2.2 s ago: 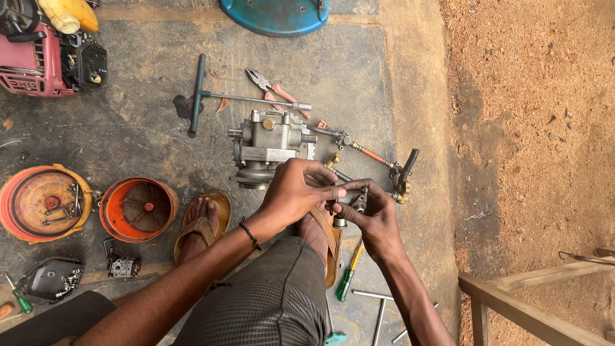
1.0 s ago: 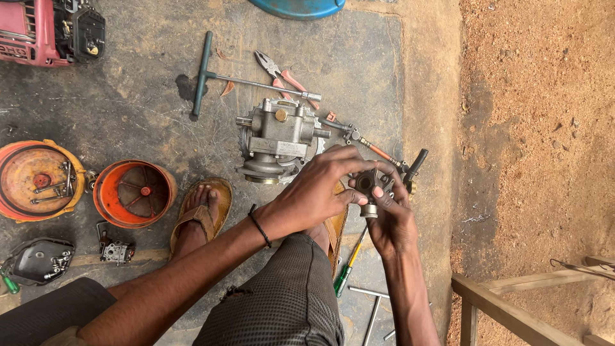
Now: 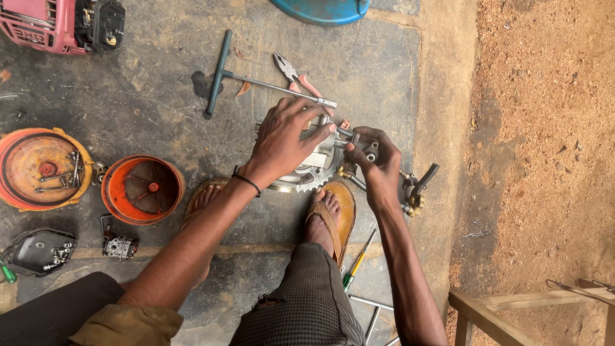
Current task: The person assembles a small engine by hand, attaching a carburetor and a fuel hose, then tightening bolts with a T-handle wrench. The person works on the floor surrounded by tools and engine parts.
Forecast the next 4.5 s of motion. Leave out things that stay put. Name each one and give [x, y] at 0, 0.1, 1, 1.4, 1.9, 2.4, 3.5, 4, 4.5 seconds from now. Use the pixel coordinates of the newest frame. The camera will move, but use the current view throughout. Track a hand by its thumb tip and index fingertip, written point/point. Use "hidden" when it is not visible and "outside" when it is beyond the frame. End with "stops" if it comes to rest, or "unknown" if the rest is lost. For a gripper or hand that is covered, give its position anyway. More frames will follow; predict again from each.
grey flanged cylinder head with grease cup: [363, 152] [357, 151] [353, 145] [350, 140] [348, 136] [347, 150] [351, 150] [352, 155] [358, 142]
left hand: [332, 130]/[322, 114] [332, 133]/[323, 116] [332, 129]/[321, 115] [331, 129]/[320, 114] [331, 126]/[319, 112] [332, 123]/[320, 121] [340, 136]/[334, 122] [339, 138]/[337, 126] [340, 125]/[323, 127]
right hand: [346, 150]/[355, 132] [340, 150]/[348, 132] [340, 134]/[344, 134] [337, 131]/[339, 132] [338, 126]/[339, 128] [363, 144]/[359, 128] [333, 166]/[334, 168] [333, 177]/[353, 173] [368, 149]/[371, 130]

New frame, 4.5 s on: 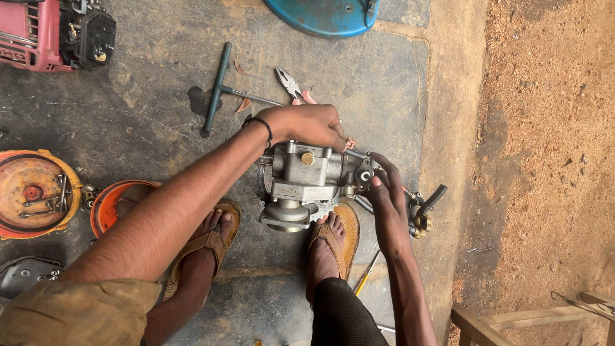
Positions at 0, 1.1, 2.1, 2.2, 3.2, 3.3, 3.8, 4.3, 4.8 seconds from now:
silver metal pump body: [302, 179] [302, 190] [302, 190] [302, 190] [302, 190] [302, 190] [302, 190] [302, 190] [301, 197]
grey flanged cylinder head with grease cup: [88, 196] [88, 196] hidden hidden [147, 203] [165, 200] [198, 216] [198, 213] [216, 196]
left hand: [340, 152]/[321, 154] [45, 172]/[43, 152] [91, 218]/[99, 212] [93, 225]/[112, 209] [149, 208]/[174, 191] [165, 209]/[190, 186] [219, 229]/[228, 210] [221, 216]/[228, 200] [238, 190]/[244, 185]
right hand: [370, 182]/[373, 158] [351, 221]/[352, 214] [348, 235]/[353, 226] [352, 234]/[356, 225] [357, 266]/[352, 259] [348, 276]/[340, 268] [286, 302]/[277, 282] [302, 232]/[299, 207] [279, 263]/[270, 174]

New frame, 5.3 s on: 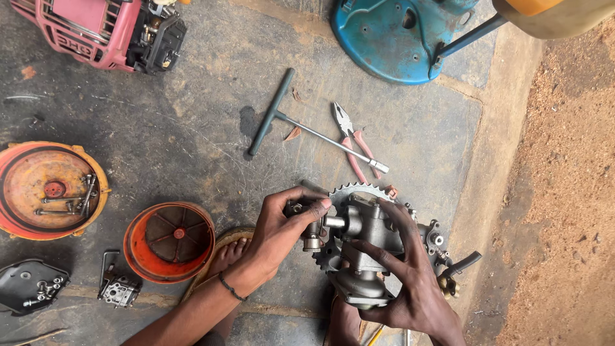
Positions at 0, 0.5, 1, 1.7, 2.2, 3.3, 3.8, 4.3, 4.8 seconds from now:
silver metal pump body: [370, 240] [368, 241] [364, 240] [370, 239] [365, 239] [370, 234] [371, 234] [366, 232] [362, 230]
grey flanged cylinder head with grease cup: [307, 217] [312, 218] [313, 219] [322, 221] [313, 221] [323, 214] [324, 221] [317, 221] [316, 219]
left hand: [327, 208]/[329, 209] [336, 214]/[333, 212] [335, 208]/[332, 210] [342, 211]/[334, 209] [333, 204]/[328, 215] [346, 195]/[332, 207] [342, 234]/[341, 209] [336, 218]/[334, 211] [332, 211]/[333, 211]
right hand: [362, 311]/[354, 245] [358, 314]/[348, 243] [350, 319]/[345, 250] [355, 314]/[349, 251] [361, 311]/[343, 258] [349, 317]/[345, 249] [354, 320]/[348, 246] [347, 319]/[341, 246] [344, 314]/[338, 244]

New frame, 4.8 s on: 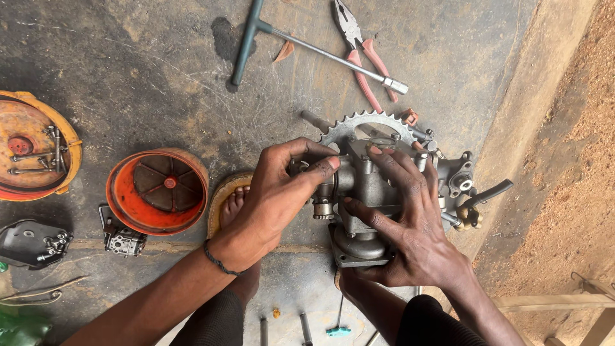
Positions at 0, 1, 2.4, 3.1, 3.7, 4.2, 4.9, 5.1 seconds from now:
silver metal pump body: [373, 194] [379, 191] [403, 200] [403, 200] [388, 200] [387, 199] [376, 190] [370, 189]
grey flanged cylinder head with grease cup: [456, 180] [456, 180] [456, 180] [456, 180] [442, 171] [442, 168] [447, 171] [447, 171]
grey flanged cylinder head with grease cup: [317, 178] [312, 176] [303, 184] stops
black hose assembly with brass fittings: [468, 215] [468, 215] outside [141, 119] [166, 158] [168, 165] [154, 186] [170, 186]
left hand: [337, 167]/[338, 166] [327, 168]/[324, 156] [609, 345]/[585, 245] [184, 118]/[160, 132] [190, 155]/[171, 160] [191, 167]/[176, 164] [131, 159]/[134, 161] [146, 171]/[136, 175]
right hand: [350, 278]/[344, 206] [355, 276]/[340, 211] outside [431, 223]/[449, 203] [411, 160]/[412, 156] [409, 157]/[416, 158] [384, 249]/[385, 217] [371, 251]/[387, 211]

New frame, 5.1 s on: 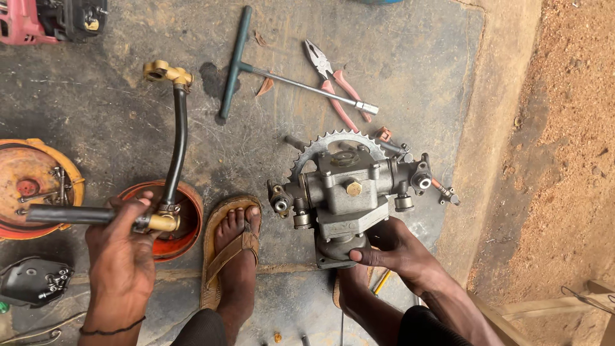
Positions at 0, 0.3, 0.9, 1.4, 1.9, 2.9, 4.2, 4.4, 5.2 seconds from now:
silver metal pump body: [350, 197] [353, 191] [490, 214] [405, 196] [390, 183] [374, 187] [415, 203] [408, 202] [399, 188]
black hose assembly with brass fittings: [165, 216] [166, 217] [200, 188] [303, 211] [303, 210] [267, 218] [282, 187] [280, 186] [284, 209]
left hand: [142, 203]/[133, 208] [149, 204]/[120, 193] [229, 210]/[177, 166] [333, 238]/[309, 170] [325, 225]/[315, 169] [288, 254]/[300, 159] [404, 211]/[405, 146] [401, 215]/[403, 150] [401, 165]/[383, 151]
right hand: [361, 257]/[374, 220] [364, 249]/[378, 219] [503, 313]/[468, 234] [440, 265]/[418, 230] [412, 237]/[405, 211] [375, 245]/[360, 216] [438, 155]/[418, 146] [438, 160]/[417, 152] [441, 168]/[411, 161]

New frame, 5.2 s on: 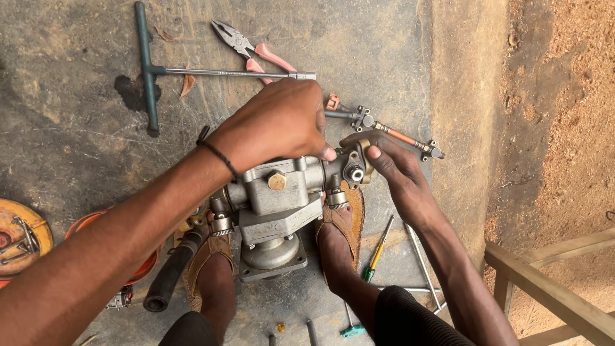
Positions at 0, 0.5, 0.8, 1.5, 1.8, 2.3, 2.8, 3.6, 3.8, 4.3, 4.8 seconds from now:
silver metal pump body: [277, 197] [279, 193] [285, 191] [296, 201] [258, 220] [280, 189] [269, 213] [259, 209] [254, 214] [264, 209] [264, 203]
black hose assembly with brass fittings: [195, 229] [196, 224] [198, 223] [172, 233] [172, 233] [172, 233] [172, 233] [172, 233] [172, 233] [177, 190] [193, 156]
left hand: [326, 156]/[303, 144] [329, 157]/[301, 138] [336, 161]/[315, 144] [339, 157]/[316, 132] [97, 162]/[108, 157] outside [31, 228]/[19, 224] [56, 246]/[34, 201] [184, 246]/[136, 152] [189, 225]/[168, 140] [196, 186]/[191, 108]
right hand: [367, 151]/[347, 145] [368, 150]/[345, 147] [379, 155]/[358, 143] [397, 179]/[396, 174] [309, 211]/[314, 156] [287, 197]/[266, 162] [265, 195]/[275, 160] [259, 198]/[278, 165] [255, 204]/[274, 163] [263, 197]/[283, 154] [264, 177]/[292, 158]

